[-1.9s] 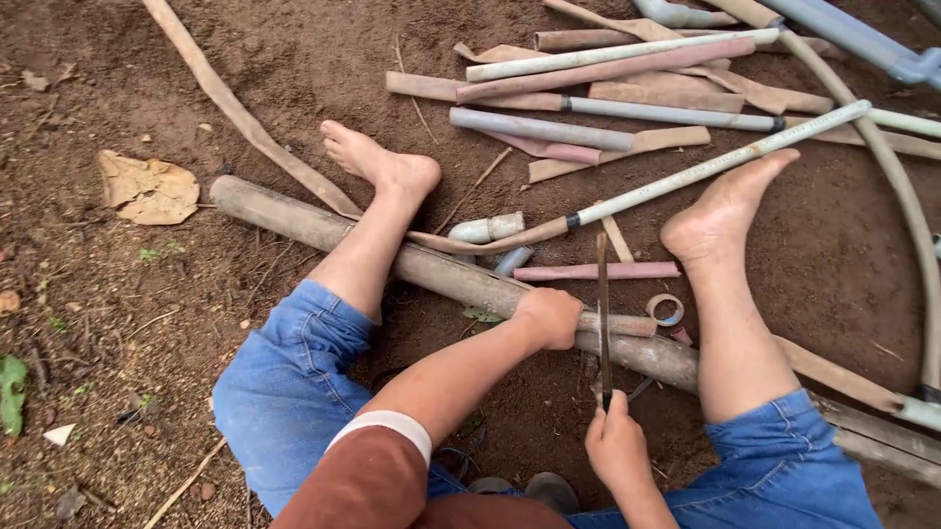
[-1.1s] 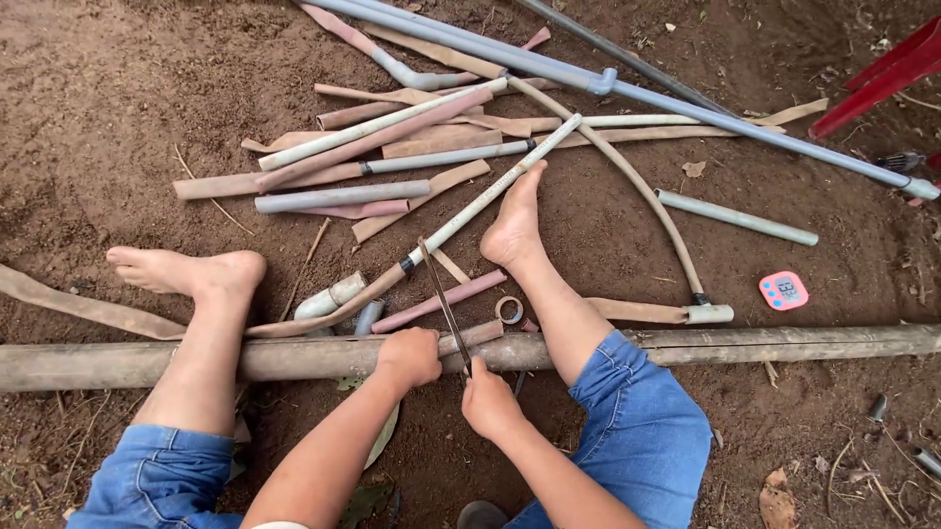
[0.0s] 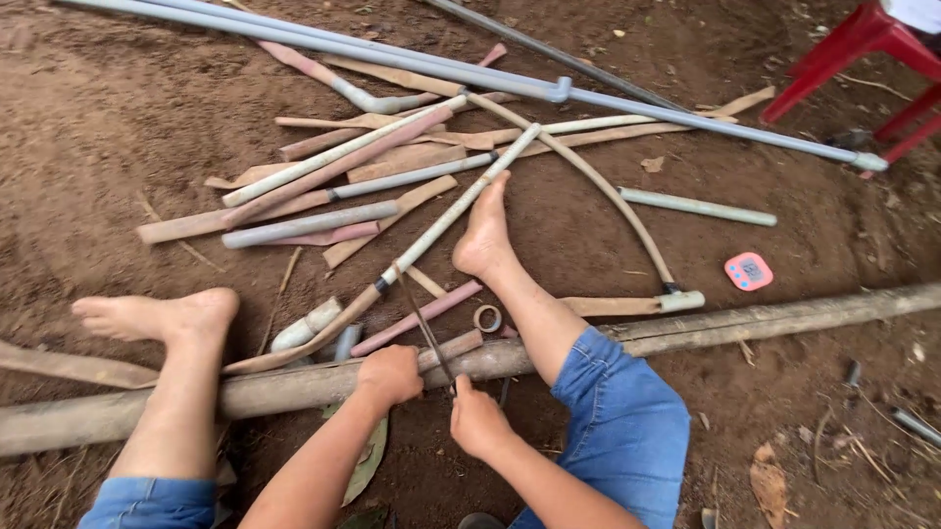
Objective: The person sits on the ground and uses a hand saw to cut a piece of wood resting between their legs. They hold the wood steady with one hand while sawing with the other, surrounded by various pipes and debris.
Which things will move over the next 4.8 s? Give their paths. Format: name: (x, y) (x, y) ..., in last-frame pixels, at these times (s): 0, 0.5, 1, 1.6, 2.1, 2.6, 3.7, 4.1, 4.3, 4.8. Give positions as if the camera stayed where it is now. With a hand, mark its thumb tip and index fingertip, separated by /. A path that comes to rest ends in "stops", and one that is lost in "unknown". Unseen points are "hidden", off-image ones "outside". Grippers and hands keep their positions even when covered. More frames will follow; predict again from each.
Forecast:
hand saw with black handle: (426, 329) (425, 325) (422, 323) (435, 337) (433, 338) (431, 361) (445, 373) (439, 368) (441, 373) (449, 338)
short brownish pipe piece: (440, 354) (430, 344) (432, 344) (442, 344) (440, 346) (440, 368) (447, 375) stops
left hand: (406, 379)/(402, 377) (404, 370)/(393, 366) (406, 370)/(395, 368) (412, 367)/(405, 361) (412, 372)/(403, 357) (426, 409)/(404, 383) (429, 412)/(409, 385) (428, 411)/(409, 380) (429, 402)/(408, 379) (414, 409)/(406, 411)
right hand: (460, 404)/(461, 391) (460, 407)/(462, 398) (462, 405)/(461, 387) (470, 416)/(472, 405) (467, 416)/(469, 402) (472, 433)/(471, 422) (480, 447)/(482, 443) (479, 444)/(479, 440) (478, 448)/(478, 442) (486, 432)/(476, 425)

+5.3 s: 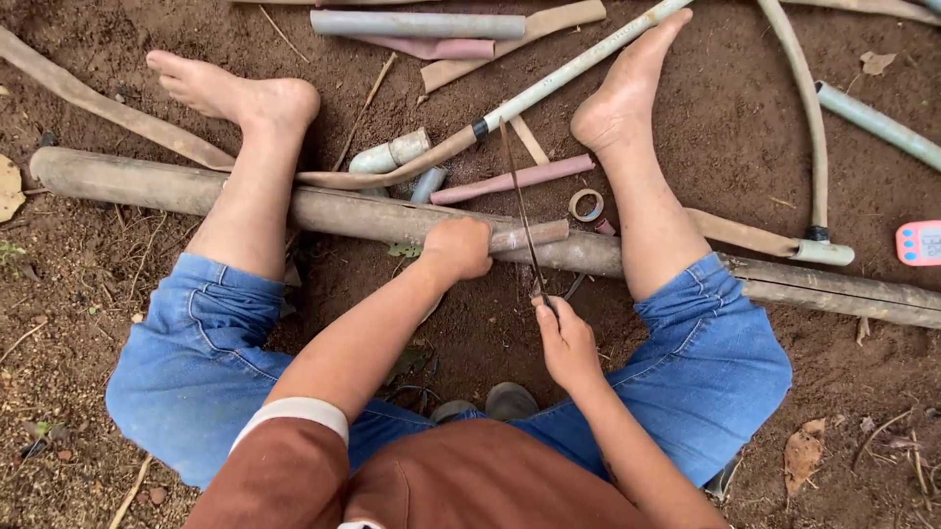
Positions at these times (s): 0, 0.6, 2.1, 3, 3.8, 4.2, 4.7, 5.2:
hand saw with black handle: (523, 215) (513, 217) (510, 213) (524, 231) (638, 238) (662, 246) (651, 230) (578, 200)
short brownish pipe piece: (518, 238) (520, 243) (521, 237) (520, 224) (400, 184) (340, 142) (512, 216) (526, 200)
left hand: (483, 258)/(470, 251) (477, 261)/(471, 257) (479, 260)/(471, 256) (488, 252)/(475, 239) (379, 262)/(353, 213) (358, 238)/(326, 198) (492, 253)/(478, 220) (494, 221)/(487, 196)
right hand: (548, 309)/(536, 304) (531, 308)/(530, 299) (532, 305)/(532, 296) (555, 321)/(557, 310) (596, 330)/(595, 310) (608, 328)/(611, 310) (607, 320)/(610, 301) (568, 296)/(569, 279)

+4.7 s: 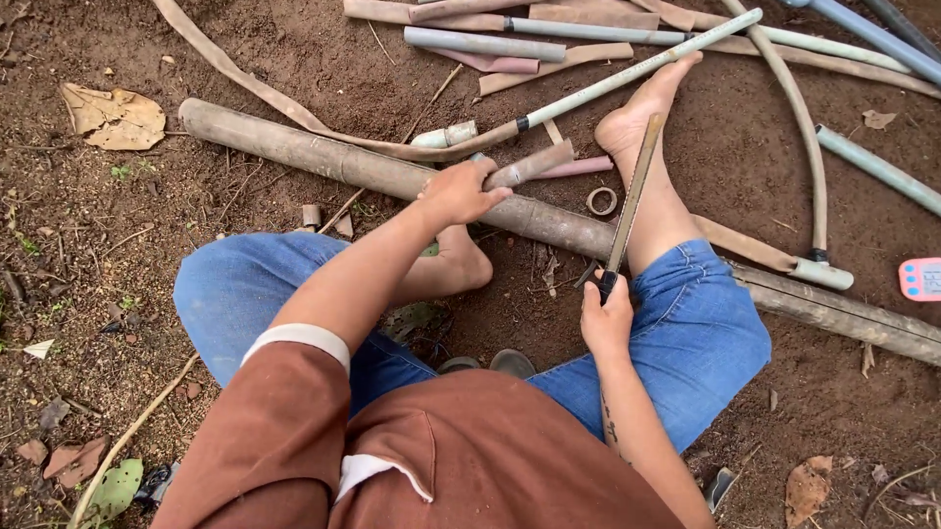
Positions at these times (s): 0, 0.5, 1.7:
hand saw with black handle: (632, 206) (577, 189) (526, 198)
short brownish pipe piece: (523, 169) (535, 192) (536, 194)
left hand: (505, 193)/(496, 174) (507, 204)/(504, 187) (513, 207)/(510, 191)
right hand: (594, 282)/(598, 271) (563, 265)/(565, 255) (539, 254)/(523, 259)

